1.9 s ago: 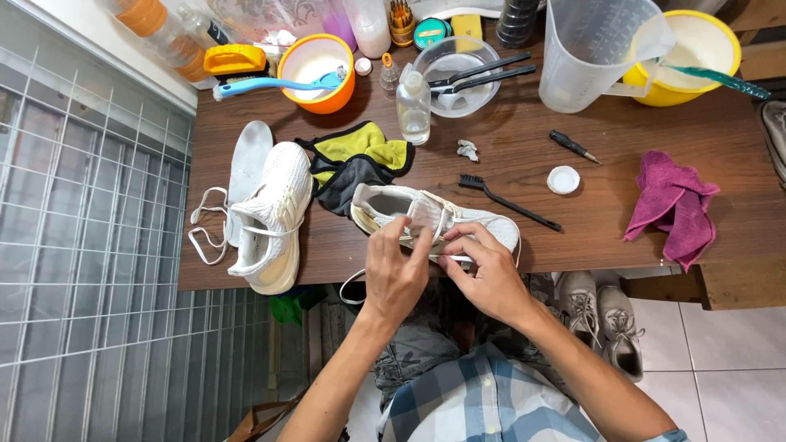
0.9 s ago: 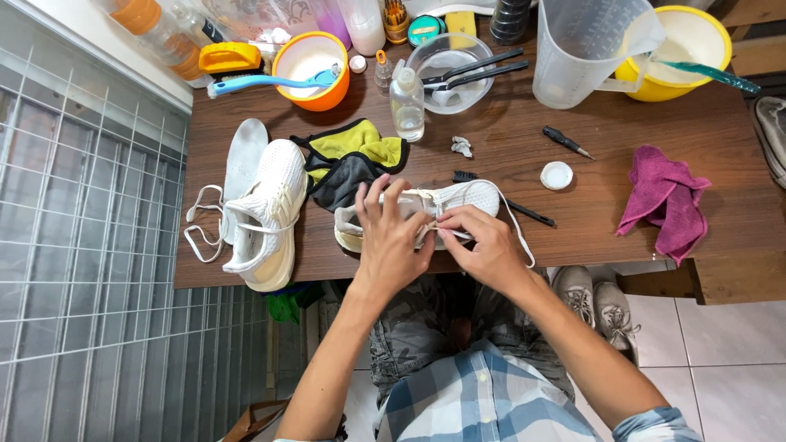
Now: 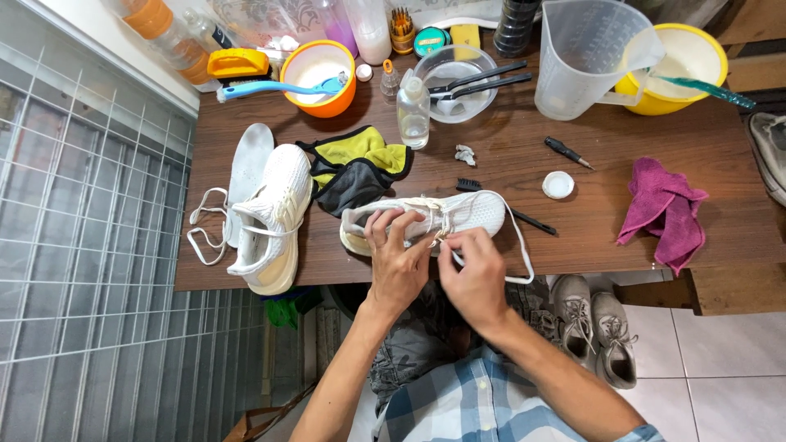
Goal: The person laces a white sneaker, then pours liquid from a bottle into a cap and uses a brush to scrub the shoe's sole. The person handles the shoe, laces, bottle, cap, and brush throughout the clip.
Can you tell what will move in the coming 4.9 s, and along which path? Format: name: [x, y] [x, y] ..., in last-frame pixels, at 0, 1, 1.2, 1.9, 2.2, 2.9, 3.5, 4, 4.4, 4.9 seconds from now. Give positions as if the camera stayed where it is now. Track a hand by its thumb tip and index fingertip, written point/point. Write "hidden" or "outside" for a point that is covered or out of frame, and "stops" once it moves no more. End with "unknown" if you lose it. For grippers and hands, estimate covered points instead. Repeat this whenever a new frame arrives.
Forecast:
white knit sneaker: [424, 222] [426, 223] [426, 222] [424, 224] [424, 225] [423, 230] [422, 234] [425, 233] [425, 237] [442, 247]
white shoelace: [440, 233] [440, 235] [441, 234] [439, 234] [437, 235] [438, 235] [437, 237] [436, 233] [437, 238] [461, 243]
left hand: [434, 238]/[433, 240] [432, 241]/[430, 243] [430, 241]/[432, 244] [425, 245]/[432, 244] [427, 247]/[434, 245] [427, 249]/[436, 249] [429, 251]/[434, 250] [435, 250]/[434, 252] [439, 251]/[436, 252] [457, 260]/[451, 260]
right hand: [447, 244]/[447, 250] [441, 244]/[445, 249] [441, 241]/[446, 248] [442, 248]/[443, 245] [438, 244]/[440, 244] [439, 245]/[440, 245] [442, 244]/[441, 249] [440, 236]/[437, 241] [440, 240]/[439, 245] [482, 82]/[478, 87]

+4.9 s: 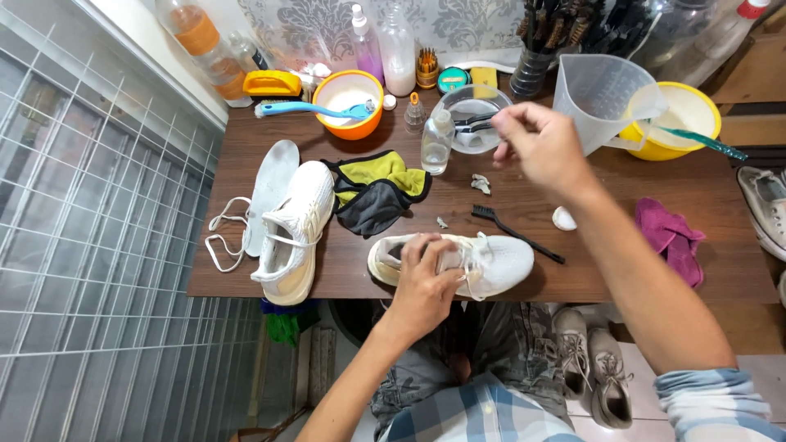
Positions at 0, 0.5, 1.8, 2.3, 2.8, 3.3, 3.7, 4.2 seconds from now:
white knit sneaker: [452, 263] [450, 262] [443, 261] [449, 269] [448, 280] stops
white shoelace: [470, 259] [452, 258] [451, 279] [463, 258] [468, 267] [451, 289] [462, 275] [459, 282]
left hand: [466, 276]/[460, 275] [440, 271]/[441, 268] [442, 278]/[444, 275] [441, 288]/[442, 284] [441, 303]/[436, 298] [437, 296]/[436, 294] [436, 298]/[437, 297] [453, 295]/[448, 286]
right hand: [498, 114]/[494, 118] [492, 234]/[475, 237] [457, 269]/[458, 266] [505, 191]/[490, 192] [546, 201]/[548, 193] [452, 286]/[452, 285] [488, 245]/[482, 247] [471, 287]/[468, 288]

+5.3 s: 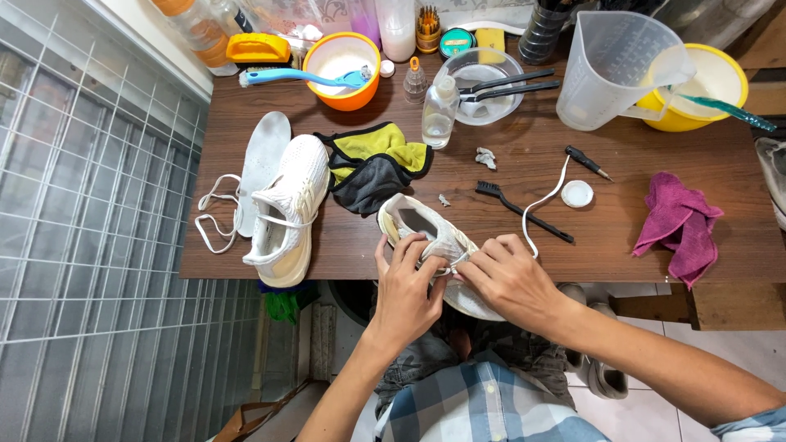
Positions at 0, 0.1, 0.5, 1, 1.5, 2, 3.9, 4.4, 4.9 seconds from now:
white knit sneaker: [443, 255] [442, 256] [451, 254] [451, 254] [452, 256] [459, 258] [447, 268] stops
white shoelace: [456, 265] [454, 262] [466, 265] [463, 270] [474, 263] [474, 264] [479, 269] [469, 270] [476, 266]
left hand: [446, 277]/[446, 270] [446, 272]/[444, 267] [456, 275]/[456, 270] [453, 279]/[457, 274] [457, 276]/[459, 275] [465, 278]/[459, 274] [423, 276]/[418, 274] [368, 282]/[370, 281] [383, 265]/[366, 244]
right hand: [458, 270]/[467, 273] [460, 271]/[473, 274] [473, 274]/[481, 274] [475, 267]/[478, 267] [482, 256]/[485, 257] [487, 255]/[488, 257] unknown

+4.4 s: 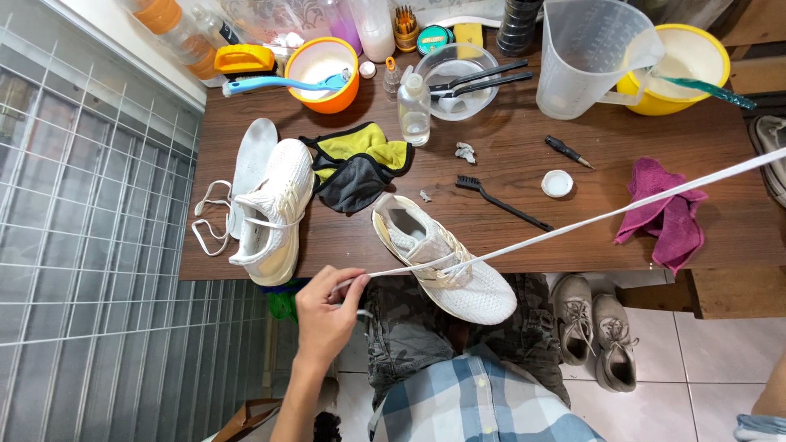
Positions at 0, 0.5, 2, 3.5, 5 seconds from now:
white knit sneaker: [445, 262] [445, 262] [439, 261] [443, 266] [460, 261]
white shoelace: [467, 263] [473, 259] [464, 250] [450, 260] [472, 251]
left hand: [367, 278]/[370, 277] [381, 261]/[364, 241] [452, 251]/[446, 248] [441, 256]/[441, 257] [460, 245]/[462, 240]

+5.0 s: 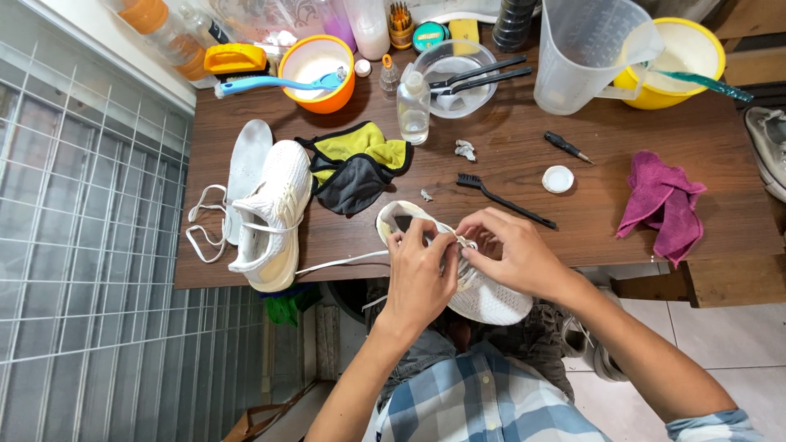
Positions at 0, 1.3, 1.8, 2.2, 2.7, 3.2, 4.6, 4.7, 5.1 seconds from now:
white shoelace: [464, 252] [452, 270] [446, 275] [438, 270] [446, 271] [446, 277] [449, 326] [447, 328] [460, 334]
left hand: [453, 246]/[454, 240] [409, 256]/[412, 254] [434, 292]/[426, 278] [435, 281]/[434, 276] [433, 280]/[435, 278] [435, 291]/[434, 288] [459, 362]/[485, 370] [452, 337]/[474, 323] [440, 333]/[451, 317]
right hand: [465, 255]/[459, 231] [467, 243]/[451, 236] [467, 269]/[451, 262] [458, 273]/[442, 267] [463, 272]/[446, 269] [455, 278]/[438, 271] [452, 332]/[468, 333] [456, 342]/[470, 339] [464, 344]/[472, 341]

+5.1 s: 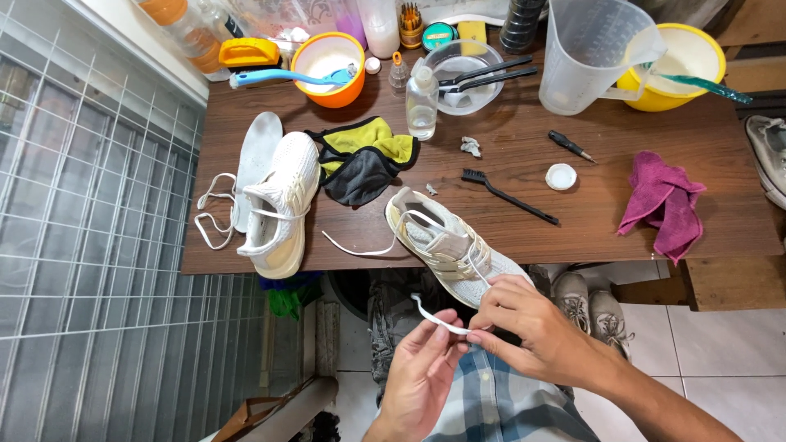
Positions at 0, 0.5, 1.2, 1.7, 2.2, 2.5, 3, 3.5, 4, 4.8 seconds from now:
white knit sneaker: [457, 252] [457, 252] [457, 252] [457, 252] [449, 256] [448, 257] [449, 260] [455, 265] [458, 265] [476, 264]
white shoelace: [464, 329] [462, 320] [445, 319] [447, 324] [440, 285] [440, 281] [440, 277] [447, 282] [456, 277] [477, 268]
left hand: [443, 328]/[455, 314] [401, 302]/[414, 293] [319, 293]/[334, 283] [440, 314]/[449, 340] [434, 288]/[439, 284] [438, 283]/[442, 278] [444, 283]/[446, 279] [430, 279]/[434, 261] [445, 275]/[450, 269] [448, 279]/[456, 282]
right hand: [469, 337]/[476, 335] [471, 329]/[475, 332] [470, 331]/[472, 326] [463, 323]/[443, 303] [461, 278]/[456, 263] [456, 277]/[454, 266] [460, 282]/[448, 270] [464, 273]/[462, 276] [469, 270]/[462, 270] [495, 250]/[488, 252]

